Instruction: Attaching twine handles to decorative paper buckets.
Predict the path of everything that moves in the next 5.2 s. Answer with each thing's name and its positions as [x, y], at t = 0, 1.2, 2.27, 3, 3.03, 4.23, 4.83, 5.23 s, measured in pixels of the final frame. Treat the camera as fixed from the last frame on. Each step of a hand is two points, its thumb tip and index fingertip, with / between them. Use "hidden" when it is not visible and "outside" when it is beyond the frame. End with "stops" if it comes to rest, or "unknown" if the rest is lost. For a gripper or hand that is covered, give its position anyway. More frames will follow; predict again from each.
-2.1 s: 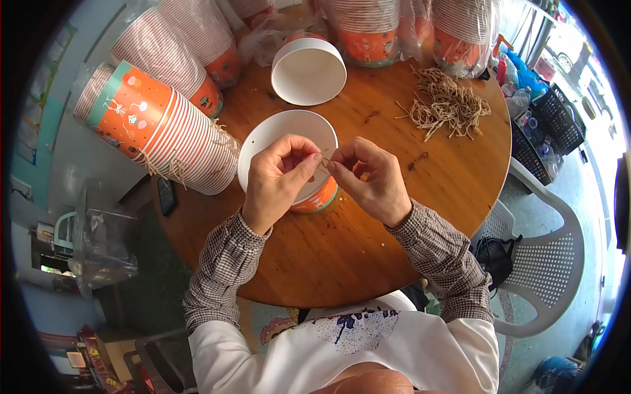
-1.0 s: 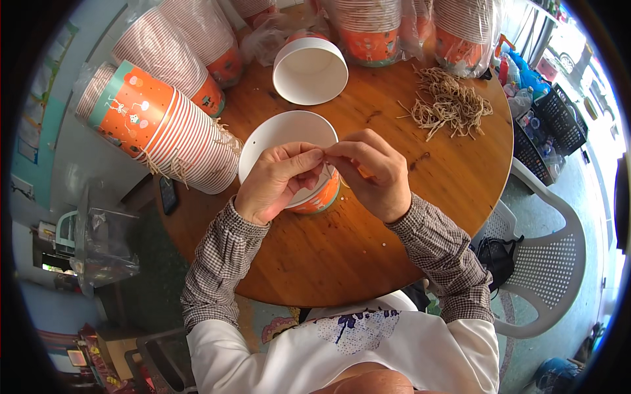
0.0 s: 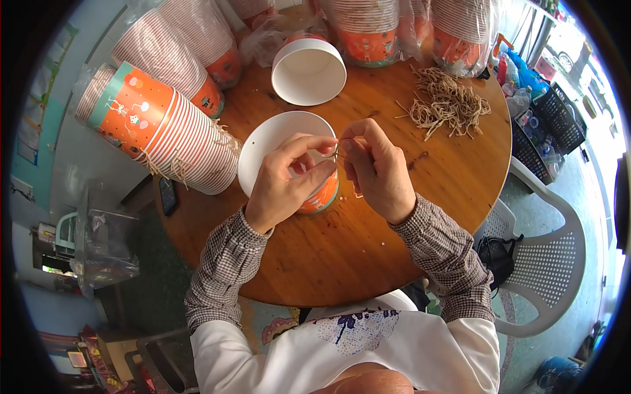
orange Halloween paper bucket: [289, 154] [327, 168] [289, 139] [289, 139] [289, 139] [296, 135] [284, 137] [284, 142]
piece of tan twine: [336, 156] [389, 138] [344, 147] [338, 165] [338, 165] [339, 100] [311, 111] [309, 113]
left hand: [331, 160]/[329, 148] [311, 212]/[315, 207] [354, 191]/[368, 192] [329, 175]/[338, 189] [329, 174]/[340, 192] [325, 161]/[321, 147] [302, 167]/[299, 145] [304, 166]/[303, 149]
right hand: [349, 144]/[348, 142] [420, 76]/[417, 53] [395, 140]/[384, 132] [366, 186]/[366, 186] [366, 186]/[366, 186] [390, 76]/[386, 78] [331, 154]/[326, 154] [330, 154]/[328, 157]

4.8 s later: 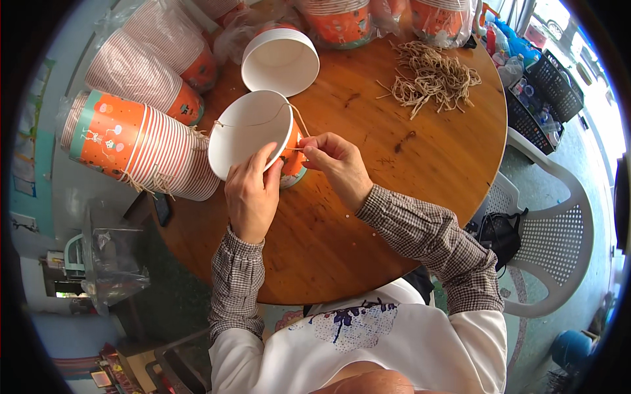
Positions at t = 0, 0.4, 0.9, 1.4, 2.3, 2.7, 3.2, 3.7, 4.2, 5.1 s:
orange Halloween paper bucket: [256, 137] [257, 143] [257, 145] [268, 142] [257, 150] [259, 155] [259, 155] [259, 155] [259, 155] [269, 148]
piece of tan twine: [283, 105] [281, 107] [280, 109] [297, 107] [280, 165] [273, 150] [280, 161] [281, 158] [284, 155] [269, 167]
left hand: [280, 164]/[273, 143] [281, 164]/[277, 147] [284, 165]/[280, 147] [292, 174]/[285, 171] [281, 182]/[272, 166] [270, 170]/[270, 167] [278, 178]/[284, 177] [277, 172]/[283, 171] [281, 171]/[285, 170] [259, 169]/[270, 165]
right hand: [309, 146]/[304, 147] [308, 147]/[306, 150] [303, 152]/[300, 151] [322, 132]/[322, 122] [288, 172]/[282, 163] [299, 166]/[292, 159] [293, 157]/[282, 148] [298, 171]/[294, 160] [301, 165]/[297, 155] [281, 176]/[274, 165]

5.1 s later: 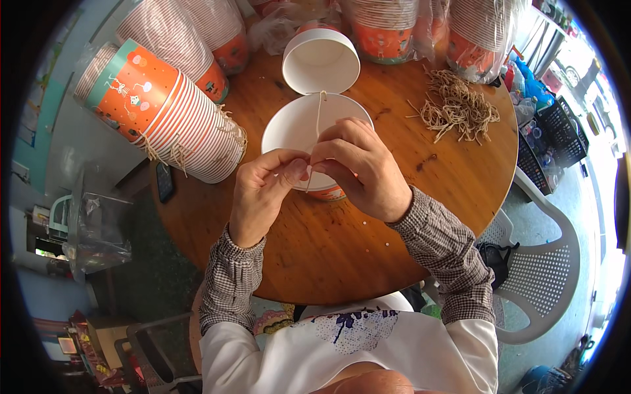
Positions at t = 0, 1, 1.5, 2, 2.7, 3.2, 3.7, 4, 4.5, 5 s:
orange Halloween paper bucket: [317, 141] [315, 146] [318, 143] [325, 145] [323, 146] [324, 149] [357, 158] [349, 163] [353, 153] [337, 148]
piece of tan twine: [313, 160] [312, 160] [311, 162] [319, 162] [323, 163] [320, 164] [347, 149] [338, 153] [358, 144] [340, 179]
left hand: [301, 160]/[310, 159] [302, 164]/[299, 157] [302, 169]/[307, 166] [305, 170]/[315, 166] [315, 195]/[310, 192] [323, 170]/[315, 167] [333, 176]/[328, 173] [336, 162]/[329, 161] [324, 185]/[321, 187] [322, 194]/[319, 183]
right hand: [322, 171]/[321, 159] [320, 173]/[319, 165] [321, 171]/[319, 161] [325, 171]/[322, 163] [330, 154]/[333, 146] [336, 166]/[333, 154] [360, 131]/[360, 125] [350, 144]/[351, 139] [408, 89]/[409, 87] [409, 126]/[410, 122]

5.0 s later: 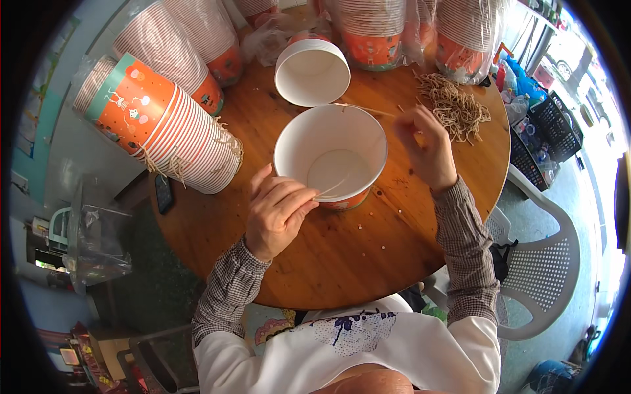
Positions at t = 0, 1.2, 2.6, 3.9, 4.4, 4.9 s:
orange Halloween paper bucket: [330, 156] [125, 95] [132, 103] stops
orange Halloween paper bucket: [313, 75] [313, 75] [313, 75] [303, 113] [313, 122] [315, 122]
piece of tan twine: hidden hidden hidden hidden [403, 114] [386, 135]
left hand: [317, 200]/[314, 190] [115, 141]/[123, 143] [283, 93]/[273, 83] [273, 137]/[260, 116] [284, 153]/[264, 132] [365, 141]/[374, 159]
right hand: [399, 130]/[399, 126] [397, 167]/[389, 160] [350, 85]/[353, 79] [401, 101]/[406, 100] [405, 105]/[411, 105] [392, 141]/[393, 137]

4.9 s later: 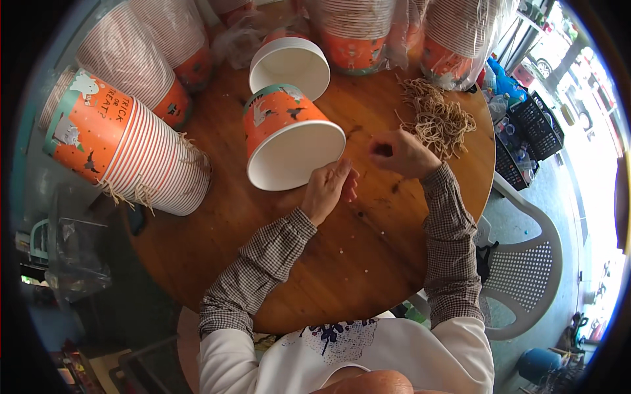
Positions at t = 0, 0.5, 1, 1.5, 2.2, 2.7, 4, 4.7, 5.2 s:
orange Halloween paper bucket: [291, 138] [291, 138] [291, 138] [248, 153] [315, 139] [307, 130] [313, 130] [306, 133] [288, 140]
piece of tan twine: [369, 150] [371, 144] [345, 167] [389, 148] [349, 151] [369, 142] [323, 171] [327, 178] [339, 178]
left hand: [347, 159]/[356, 177] [347, 171]/[345, 185] [341, 171]/[337, 171] [307, 165]/[277, 154] [314, 194]/[302, 176] [310, 184]/[308, 179] [315, 183]/[312, 177] [316, 184]/[319, 164] [315, 182]/[315, 173]
right hand: [375, 156]/[376, 152] [362, 173]/[363, 168] [354, 167]/[353, 164] [351, 157]/[352, 156] [352, 157]/[350, 153] [343, 164]/[341, 157] [331, 178]/[334, 175] [330, 179]/[334, 175] [344, 175]/[344, 170]

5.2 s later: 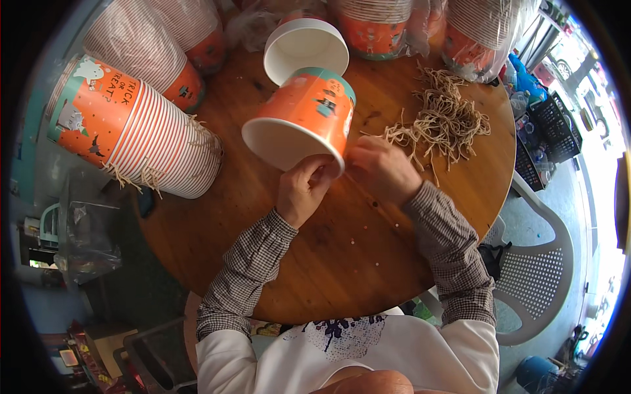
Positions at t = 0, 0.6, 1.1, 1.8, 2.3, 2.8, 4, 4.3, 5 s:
orange Halloween paper bucket: [301, 122] [302, 120] [300, 122] [268, 132] [328, 195] [302, 216] [321, 186] [324, 189] [333, 150]
piece of tan twine: [353, 164] [405, 128] [410, 144] [387, 143] [304, 140] [313, 137] [325, 198] [323, 195] [316, 197]
left hand: [328, 167]/[328, 158] [320, 163]/[318, 161] [321, 170]/[322, 167] [318, 157]/[321, 146] [311, 141]/[314, 132] [291, 129]/[301, 129] [306, 188]/[307, 186] [303, 200]/[302, 201] [285, 162]/[289, 165]
right hand: [359, 162]/[359, 156] [469, 101]/[474, 94] [354, 172]/[346, 158] [347, 179]/[343, 170] [319, 134]/[318, 126] [327, 156]/[331, 126] [358, 180]/[358, 172] [344, 179]/[342, 172] [332, 169]/[332, 163]

